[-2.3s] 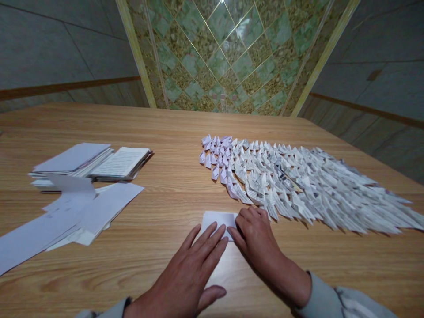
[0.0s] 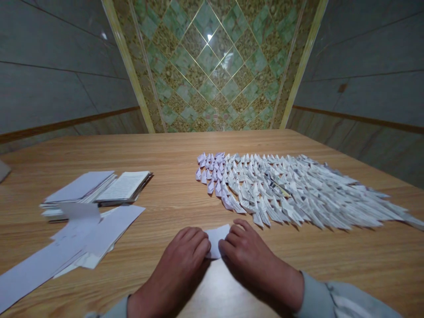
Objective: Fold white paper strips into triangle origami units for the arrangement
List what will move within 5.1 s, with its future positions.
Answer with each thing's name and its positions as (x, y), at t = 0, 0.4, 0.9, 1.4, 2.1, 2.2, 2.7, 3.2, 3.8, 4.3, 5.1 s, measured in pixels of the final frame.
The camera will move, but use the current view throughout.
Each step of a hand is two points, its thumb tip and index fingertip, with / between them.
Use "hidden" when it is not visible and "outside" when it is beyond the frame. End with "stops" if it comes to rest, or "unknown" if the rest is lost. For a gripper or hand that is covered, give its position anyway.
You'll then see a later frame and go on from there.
white folded paper: (217, 241) (216, 239) (215, 245) (214, 244) (213, 243) (213, 243) (213, 244) (212, 245) (215, 255) (211, 254) (218, 248)
left hand: (204, 249)/(208, 257) (211, 254)/(211, 264) (208, 253)/(207, 260) (205, 247)/(208, 228) (204, 247)/(209, 233) (204, 248)/(209, 235) (204, 249)/(210, 237) (203, 246)/(210, 230) (204, 246)/(209, 252) (193, 239)/(196, 214) (215, 262)/(214, 268)
right hand: (223, 248)/(225, 255) (215, 262)/(223, 261) (222, 255)/(229, 260) (221, 246)/(228, 251) (220, 249)/(222, 241) (220, 248)/(221, 237) (224, 254)/(220, 245) (224, 240)/(218, 231) (242, 215)/(226, 214) (215, 284)/(214, 270) (221, 270)/(225, 267)

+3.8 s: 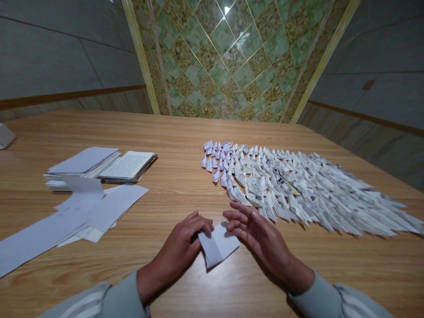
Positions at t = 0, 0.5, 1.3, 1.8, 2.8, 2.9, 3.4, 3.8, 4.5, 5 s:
white folded paper: (219, 245) (213, 243) (221, 237) (221, 235) (221, 233) (221, 233) (222, 232) (221, 232) (225, 230) (221, 239)
left hand: (207, 233)/(211, 241) (197, 226)/(200, 201) (217, 251)/(216, 256) (216, 247)/(212, 252) (215, 241)/(215, 243) (219, 247)/(219, 250) (217, 239)/(215, 246) (219, 240)/(217, 241) (216, 240)/(223, 235) (217, 248)/(218, 250)
right hand: (251, 209)/(232, 206) (215, 271)/(215, 257) (221, 259)/(226, 256) (228, 255)/(231, 253) (226, 245)/(225, 242) (226, 243)/(225, 242) (222, 246)/(226, 245) (223, 241)/(229, 248) (234, 236)/(236, 199) (227, 249)/(228, 253)

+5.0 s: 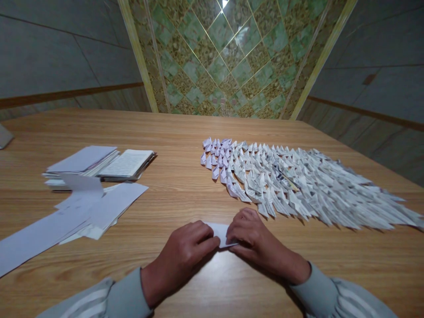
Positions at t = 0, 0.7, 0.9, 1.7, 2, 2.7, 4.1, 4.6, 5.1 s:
left hand: (217, 243)/(218, 245) (208, 263)/(219, 250) (207, 263)/(220, 250) (203, 263)/(222, 252) (203, 261)/(223, 250) (218, 274)/(228, 253) (221, 280)/(230, 251) (220, 280)/(230, 256) (220, 278)/(231, 255)
right hand: (227, 244)/(228, 248) (223, 240)/(228, 236) (220, 239)/(225, 234) (223, 232)/(225, 231) (230, 253)/(222, 252) (234, 225)/(227, 223) (226, 233)/(224, 231) stops

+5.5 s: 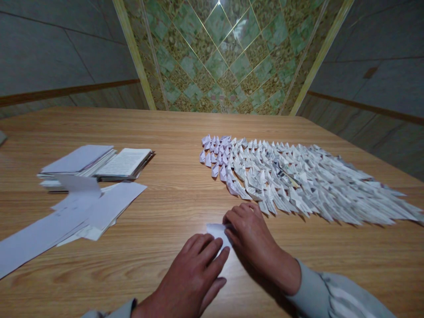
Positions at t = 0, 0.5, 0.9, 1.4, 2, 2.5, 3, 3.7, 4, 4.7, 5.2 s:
left hand: (221, 275)/(231, 254) (221, 276)/(230, 255) (222, 277)/(231, 256) (222, 276)/(230, 255) (221, 273)/(231, 254) (211, 236)/(216, 226) (214, 231)/(216, 210) (213, 225)/(218, 211) (218, 240)/(222, 227) (219, 242)/(221, 235) (221, 242)/(221, 237)
right hand: (228, 228)/(226, 228) (228, 224)/(228, 230) (228, 226)/(230, 231) (236, 226)/(236, 231) (237, 227)/(234, 228) (235, 233)/(234, 227) (234, 234)/(233, 229) (234, 234)/(232, 229) (234, 234)/(231, 228) (234, 234)/(231, 232) (235, 231)/(231, 227)

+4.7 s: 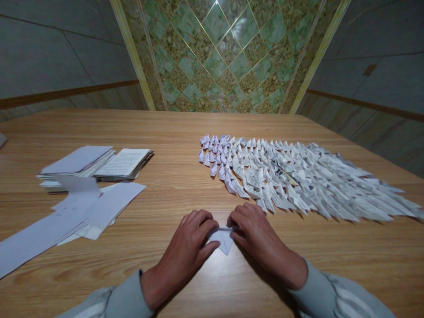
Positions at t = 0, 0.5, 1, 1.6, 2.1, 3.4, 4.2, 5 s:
white folded paper: (223, 238) (223, 238) (224, 237) (224, 238) (223, 239) (221, 237) (226, 232) (220, 221)
left hand: (218, 239)/(219, 233) (220, 240)/(219, 235) (220, 241)/(221, 235) (220, 241)/(222, 232) (216, 237)/(220, 224) (225, 248)/(224, 250) (219, 243)/(222, 239) (218, 234)/(215, 226)
right hand: (232, 232)/(229, 230) (234, 229)/(229, 225) (237, 228)/(233, 220) (236, 229)/(238, 229) (231, 231)/(232, 232) (223, 226)/(225, 232) (223, 228)/(230, 236) (222, 229)/(224, 225)

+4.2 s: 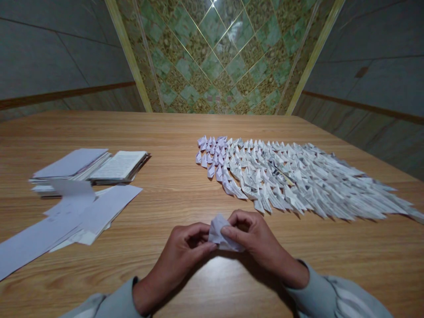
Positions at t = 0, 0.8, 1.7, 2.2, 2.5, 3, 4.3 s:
white folded paper: (223, 234) (218, 223) (219, 249) (218, 250) (219, 252) (215, 253) (219, 254)
left hand: (217, 245)/(220, 241) (215, 236)/(213, 228) (212, 240)/(216, 238) (211, 244)/(207, 251) (211, 252)/(216, 250) (198, 259)/(206, 250) (212, 243)/(209, 248)
right hand: (220, 230)/(228, 237) (219, 231)/(221, 227) (225, 244)/(225, 240) (223, 245)/(230, 254) (224, 249)/(225, 256) (233, 258)/(222, 247) (236, 215)/(222, 211)

